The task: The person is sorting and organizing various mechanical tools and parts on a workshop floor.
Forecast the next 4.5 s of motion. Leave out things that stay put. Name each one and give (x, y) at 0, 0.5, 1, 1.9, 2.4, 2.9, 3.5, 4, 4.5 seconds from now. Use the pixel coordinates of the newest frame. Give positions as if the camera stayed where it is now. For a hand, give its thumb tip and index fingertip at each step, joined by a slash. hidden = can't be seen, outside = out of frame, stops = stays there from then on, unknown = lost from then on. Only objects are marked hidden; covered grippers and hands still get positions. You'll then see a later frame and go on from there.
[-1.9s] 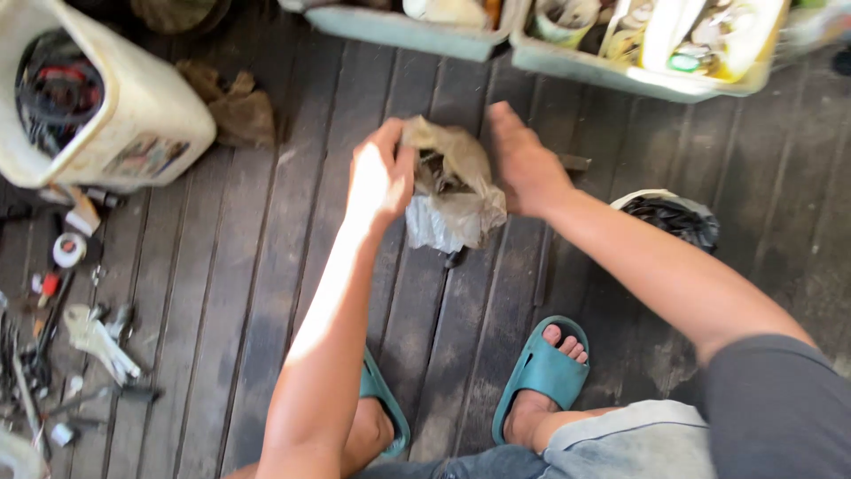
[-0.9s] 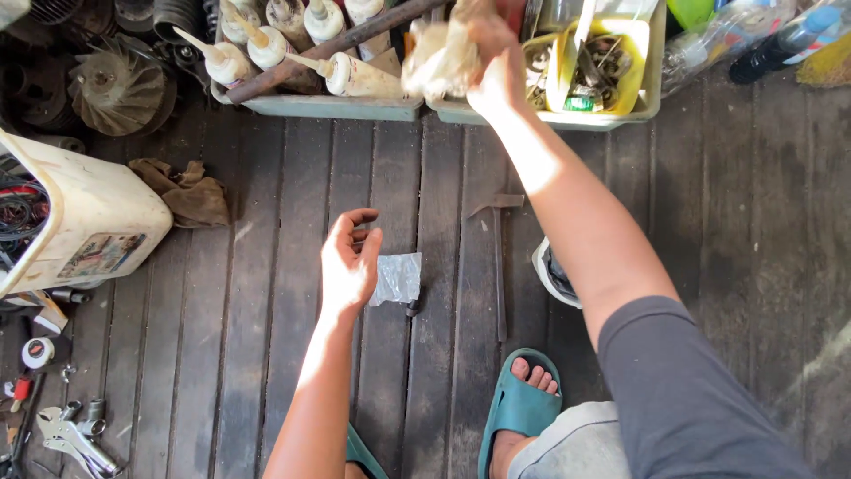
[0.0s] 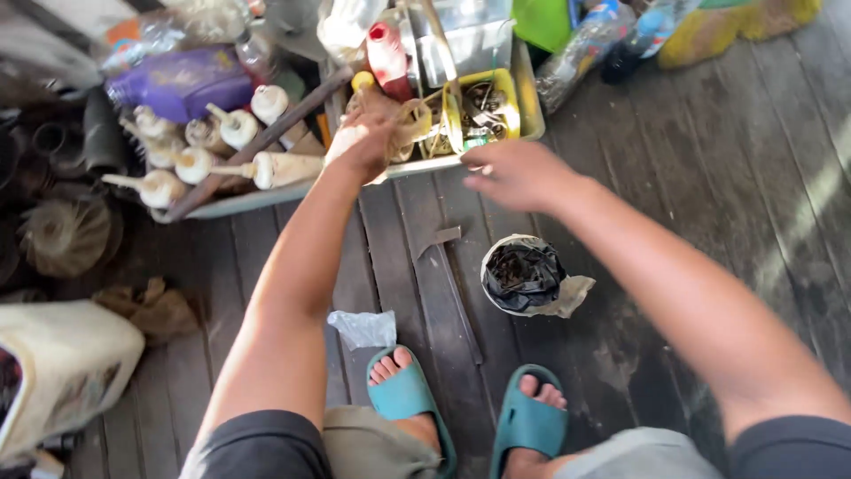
crumpled brown plastic bag: (402, 130) (396, 125) (367, 150) stops
short tan rubber hose: (441, 53) (441, 53) outside outside (255, 225) outside outside outside outside
left hand: (401, 141)/(397, 124) (393, 130)/(384, 109) (362, 127)/(346, 86) (519, 144)/(492, 132) (334, 246)/(321, 257) outside outside outside outside
right hand: (468, 184)/(464, 160) outside outside outside (287, 199)/(266, 197) outside outside outside outside

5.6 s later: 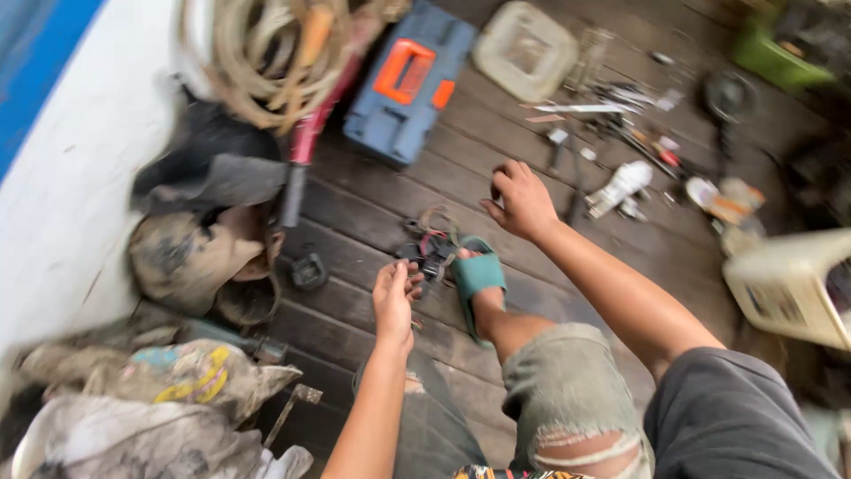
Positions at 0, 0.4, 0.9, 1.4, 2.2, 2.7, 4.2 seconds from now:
square white plastic lid: (525, 51) (525, 51) (525, 51) (525, 51) (525, 51) (518, 31) (510, 54)
bunch of worn locking pliers: (589, 60) (589, 60) (589, 60) (589, 60) (589, 60) (574, 53) (586, 132)
left hand: (400, 265)/(406, 264) (565, 296)/(567, 296) (584, 287)/(581, 289) (641, 176)/(631, 182) outside outside (512, 35)/(494, 6)
right hand: (484, 207)/(494, 188) (715, 421)/(755, 401) (817, 395)/(790, 385) (782, 236)/(731, 239) (625, 35)/(635, 38) (574, 32)/(584, 5) (620, 83)/(628, 74)

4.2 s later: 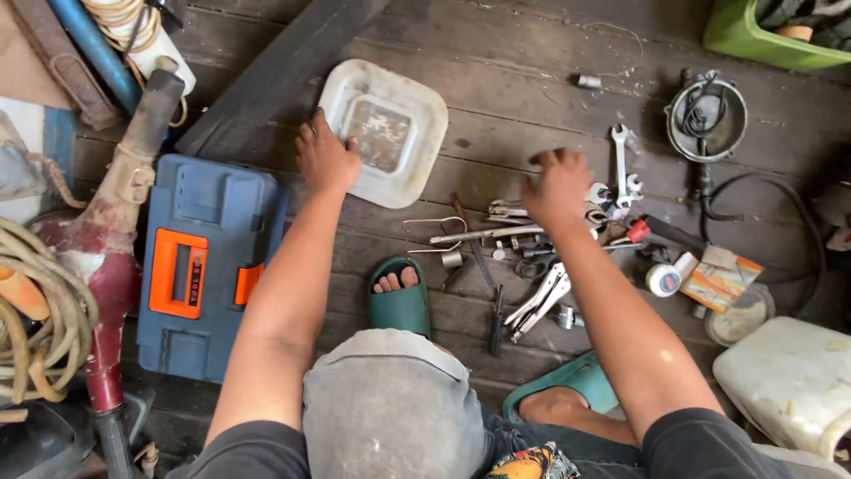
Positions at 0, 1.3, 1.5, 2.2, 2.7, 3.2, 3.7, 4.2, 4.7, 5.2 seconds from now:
square white plastic lid: (382, 133) (559, 223) stops
blue toolbox with orange handle: (209, 269) (209, 269) (209, 269) (209, 269) (209, 269) (209, 269) (209, 269) (209, 269) (206, 277) (342, 174)
long black board: (279, 69) (279, 69) (279, 69) (304, 30) outside outside outside outside outside outside
left hand: (355, 142)/(317, 110) (390, 187)/(385, 163) (238, 267)/(222, 248) (152, 301)/(127, 298) (137, 248)/(119, 239) (153, 233)/(135, 225) (164, 243)/(145, 233) (143, 271)/(114, 266) (165, 353)/(173, 351) (269, 230)/(268, 225)
right hand: (523, 182)/(533, 164) (534, 134)/(546, 104) (356, 107)/(328, 48) (280, 54)/(261, 28) outside outside outside outside (227, 184)/(255, 180) (426, 95)/(436, 102)

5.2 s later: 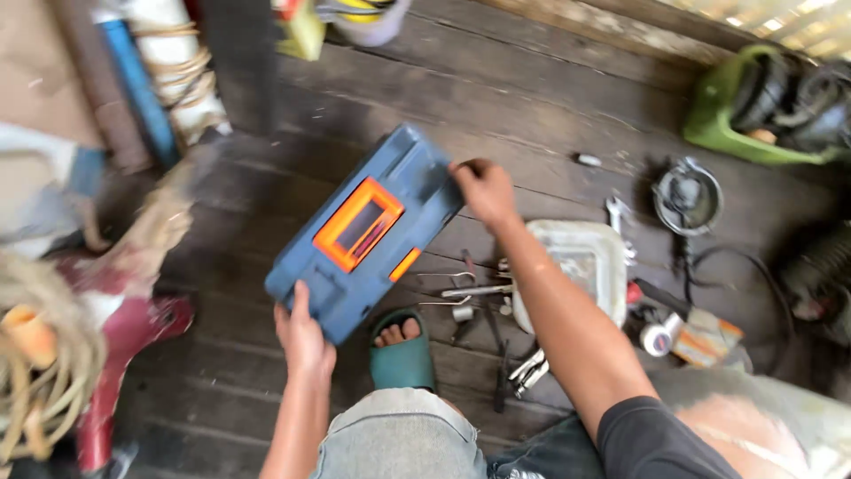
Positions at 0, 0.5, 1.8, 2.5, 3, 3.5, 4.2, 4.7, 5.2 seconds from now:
blue toolbox with orange handle: (368, 232) (494, 91) (634, 111) (655, 87) stops
white square bucket of cables: hidden (793, 443) (793, 443) outside outside outside (496, 37) (490, 27) (494, 47)
left hand: (298, 283)/(292, 275) (419, 47)/(398, 54) (582, 34)/(556, 32) outside/(845, 428) outside (849, 299)/(817, 276) outside/(417, 0) outside (430, 13)/(423, 17)
right hand: (453, 168)/(458, 172) (598, 112)/(579, 127) (707, 154)/(719, 147) outside outside outside (570, 38)/(569, 63) (573, 2)/(571, 29) (573, 64)/(570, 81)

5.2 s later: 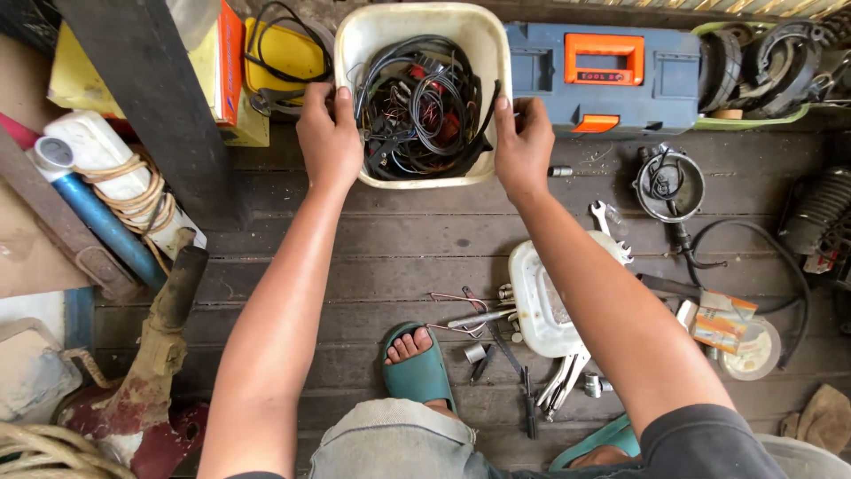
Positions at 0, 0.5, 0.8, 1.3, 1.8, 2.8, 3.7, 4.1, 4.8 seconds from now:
blue toolbox with orange handle: (602, 77) (602, 77) (602, 77) (602, 77) (602, 77) (464, 77) (456, 88) stops
white square bucket of cables: (422, 96) (438, 119) (436, 125) (437, 120) (406, 147) (377, 193) (692, 134) (662, 89) (644, 123)
left hand: (345, 89)/(339, 92) (362, 112)/(354, 113) (376, 125)/(358, 123) (372, 114)/(367, 115) (346, 149)/(344, 150) (322, 209)/(324, 214) (619, 120)/(593, 135) (626, 52)/(607, 64) (612, 136)/(578, 114)
right hand: (502, 99)/(506, 113) (516, 124)/(523, 127) (509, 133)/(520, 132) (506, 130)/(516, 131) (645, 108)/(679, 110) (539, 121)/(570, 109) (825, 103)/(809, 96) (753, 88)/(767, 59) (733, 165)/(739, 156)

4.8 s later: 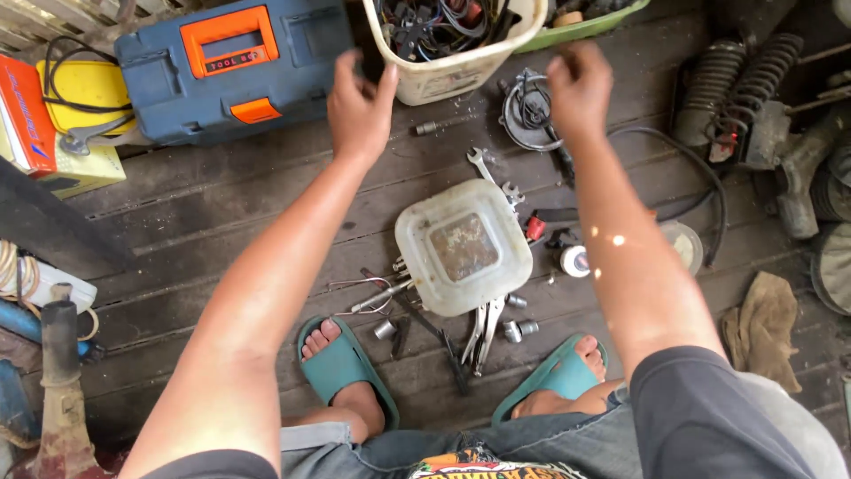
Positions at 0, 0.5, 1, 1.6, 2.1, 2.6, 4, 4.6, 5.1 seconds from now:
square white plastic lid: (464, 247) (464, 247) (464, 247) (464, 247) (468, 226) (494, 40) outside outside outside
small metal socket: (424, 129) (424, 129) (402, 128) hidden hidden (537, 217) stops
left hand: (393, 68)/(361, 55) (389, 177)/(378, 158) (369, 208)/(363, 191) (387, 218)/(384, 197) (414, 199)/(417, 183) outside outside outside outside
right hand: (549, 63)/(551, 52) (427, 151)/(414, 129) (420, 167)/(391, 135) (485, 169)/(483, 153) (528, 191)/(528, 186) (587, 54)/(574, 38) outside outside outside

